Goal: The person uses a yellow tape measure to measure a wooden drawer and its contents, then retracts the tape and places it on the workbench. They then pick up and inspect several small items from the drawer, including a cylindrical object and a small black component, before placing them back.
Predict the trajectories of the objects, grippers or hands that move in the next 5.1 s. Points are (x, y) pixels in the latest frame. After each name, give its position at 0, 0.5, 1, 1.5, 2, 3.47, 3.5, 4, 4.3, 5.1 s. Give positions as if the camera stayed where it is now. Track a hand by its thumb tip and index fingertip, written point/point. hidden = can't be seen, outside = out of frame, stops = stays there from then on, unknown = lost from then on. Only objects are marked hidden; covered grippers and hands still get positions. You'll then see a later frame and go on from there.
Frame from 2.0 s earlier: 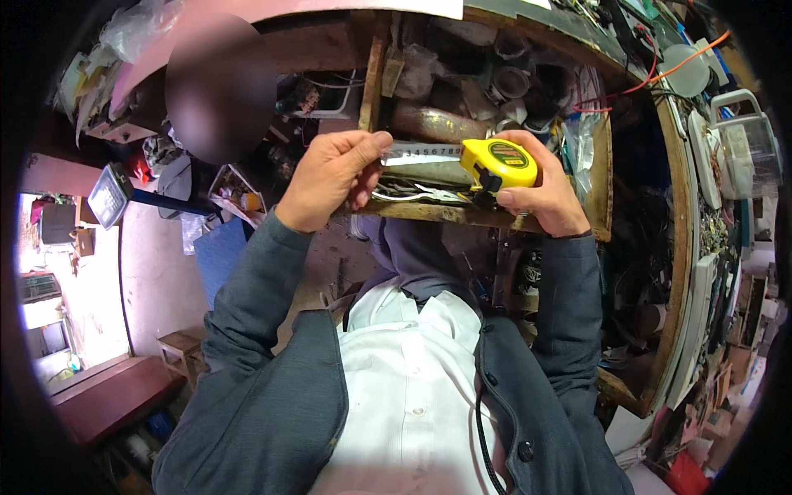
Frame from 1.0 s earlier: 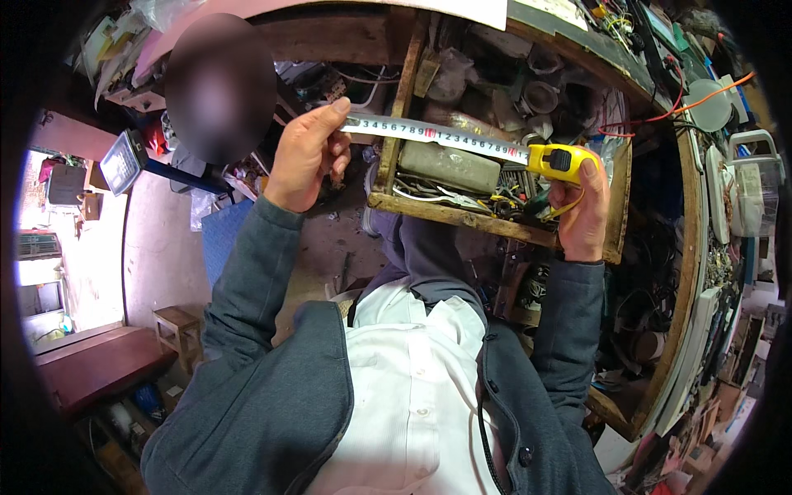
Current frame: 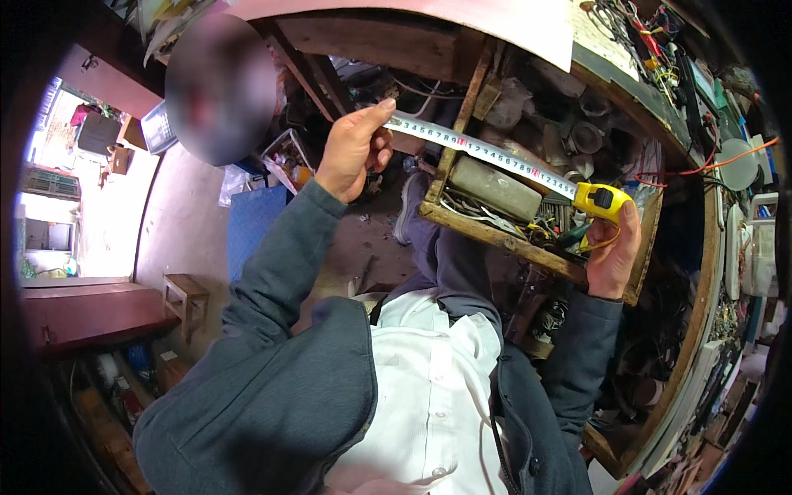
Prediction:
yellow tape measure: (601, 200) (599, 200) (606, 201) (613, 203) (613, 203) (617, 205) (617, 205) (618, 207) (621, 204) (692, 237)
left hand: (388, 100)/(384, 127) (385, 102)/(384, 129) (382, 104)/(387, 126) (377, 99)/(375, 125) (355, 95)/(358, 117) (246, 99)/(248, 110) (244, 99)/(247, 110) (217, 106)/(220, 113) (209, 104)/(213, 116) (198, 126)/(205, 128)
right hand: (632, 202)/(615, 195) (632, 203)/(614, 196) (640, 206)/(620, 196) (644, 208)/(624, 196) (643, 208)/(625, 202) (645, 211)/(630, 202) (646, 211)/(630, 202) (647, 213)/(631, 206) (651, 209)/(632, 202) (717, 251)/(700, 228)

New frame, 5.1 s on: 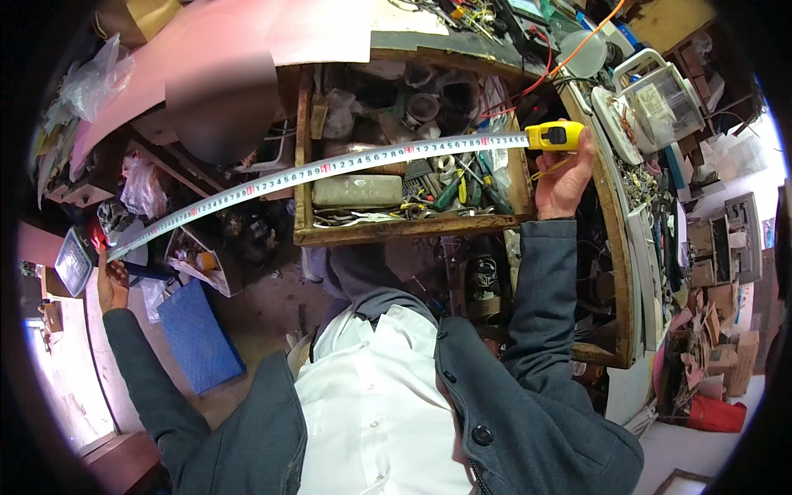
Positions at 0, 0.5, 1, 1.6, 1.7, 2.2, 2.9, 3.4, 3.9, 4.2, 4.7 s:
yellow tape measure: (554, 136) (550, 135) (502, 105) (415, 109) (405, 112) (373, 137) (312, 113) (315, 116) (320, 130) stops
left hand: (101, 251)/(107, 252) (106, 251)/(112, 253) (152, 225)/(160, 235) (345, 226)/(345, 234) (357, 214)/(356, 219) (355, 233)/(365, 249) (324, 241)/(324, 257) (322, 244)/(292, 171) (324, 244)/(298, 163) (321, 244)/(304, 162) (318, 245)/(295, 151)
right hand: (591, 134)/(566, 125) (584, 130)/(559, 122) (533, 89)/(518, 100) (431, 82)/(422, 93) (417, 85)/(409, 99) (375, 110)/(385, 119) (311, 88)/(324, 89) (313, 87)/(330, 92) (314, 111)/(327, 95) (314, 130)/(321, 100) (330, 240)/(340, 160)

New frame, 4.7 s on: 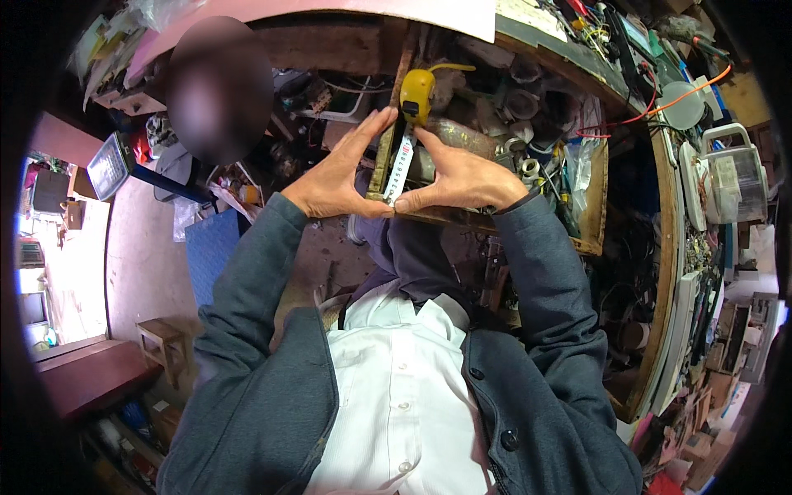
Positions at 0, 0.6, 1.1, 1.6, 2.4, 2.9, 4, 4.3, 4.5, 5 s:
yellow tape measure: (417, 95) (416, 95) (415, 97) (423, 94) (404, 58) (406, 45) stops
left hand: (384, 212)/(386, 108) (386, 214)/(385, 110) (390, 212)/(385, 106) (410, 125)/(430, 65) (407, 78)/(405, 25) (411, 66)/(407, 25) (405, 84)/(392, 56) (390, 127)/(390, 105) (389, 175)/(383, 148) (380, 197)/(377, 165)
right hand: (401, 210)/(427, 131) (393, 211)/(416, 131) (392, 207)/(416, 131) (394, 207)/(417, 129) (395, 212)/(406, 107) stops

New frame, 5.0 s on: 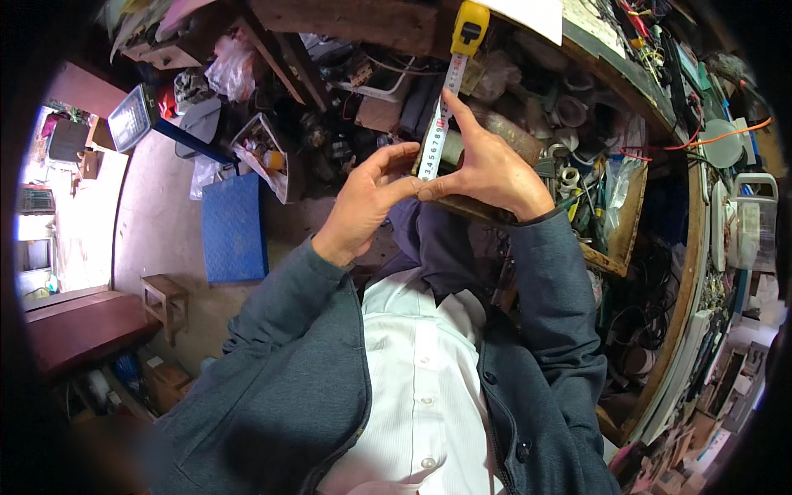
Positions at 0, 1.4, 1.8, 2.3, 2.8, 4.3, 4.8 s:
left hand: (421, 181)/(420, 148) (431, 190)/(423, 149) (433, 196)/(417, 154) (434, 204)/(413, 157) (430, 204)/(414, 154) (411, 36)/(458, 91) (432, 55)/(463, 107)
right hand: (424, 197)/(454, 95) (503, 94)/(448, 105) (511, 116)/(433, 139) (502, 119)/(426, 145) (494, 121)/(425, 146) stops

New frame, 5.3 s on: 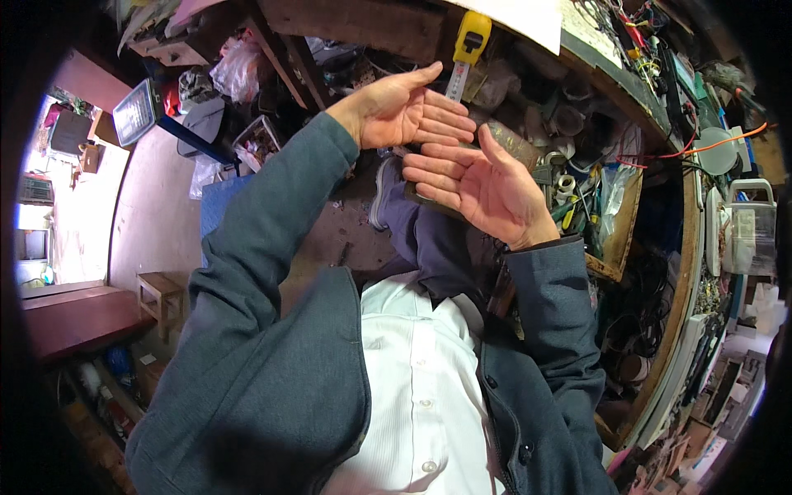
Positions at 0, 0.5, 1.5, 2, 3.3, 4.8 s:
yellow tape measure: (471, 38) (471, 38) (471, 38) (471, 38) (482, 24) (493, 157)
left hand: (437, 64)/(464, 112) (433, 64)/(464, 112) (435, 73)/(461, 115) (406, 58)/(431, 75) (441, 119)/(435, 122) (383, 43)/(413, 48)
right hand: (489, 124)/(424, 147) (487, 127)/(421, 150) (484, 129)/(420, 153) (484, 128)/(421, 150) (469, 48)/(465, 37) (482, 169)/(487, 145)

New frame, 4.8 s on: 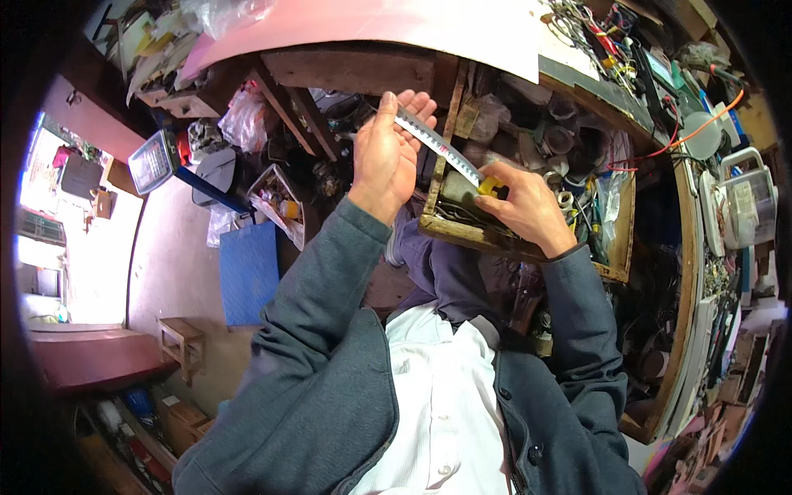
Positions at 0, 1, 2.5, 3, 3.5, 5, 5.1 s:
yellow tape measure: (493, 187) (480, 196) (480, 195) (478, 195) (462, 192) stops
left hand: (383, 94)/(410, 96) (479, 20)/(499, 39) (497, 28)/(511, 50) (495, 30)/(510, 52) (488, 33)/(503, 53) (515, 30)/(525, 51) (514, 31)/(525, 51)
right hand: (484, 199)/(487, 176) (525, 52)/(458, 81) (558, 60)/(513, 82) (510, 86)/(491, 95) (483, 91)/(473, 102) (531, 64)/(473, 80) (530, 66)/(472, 81)

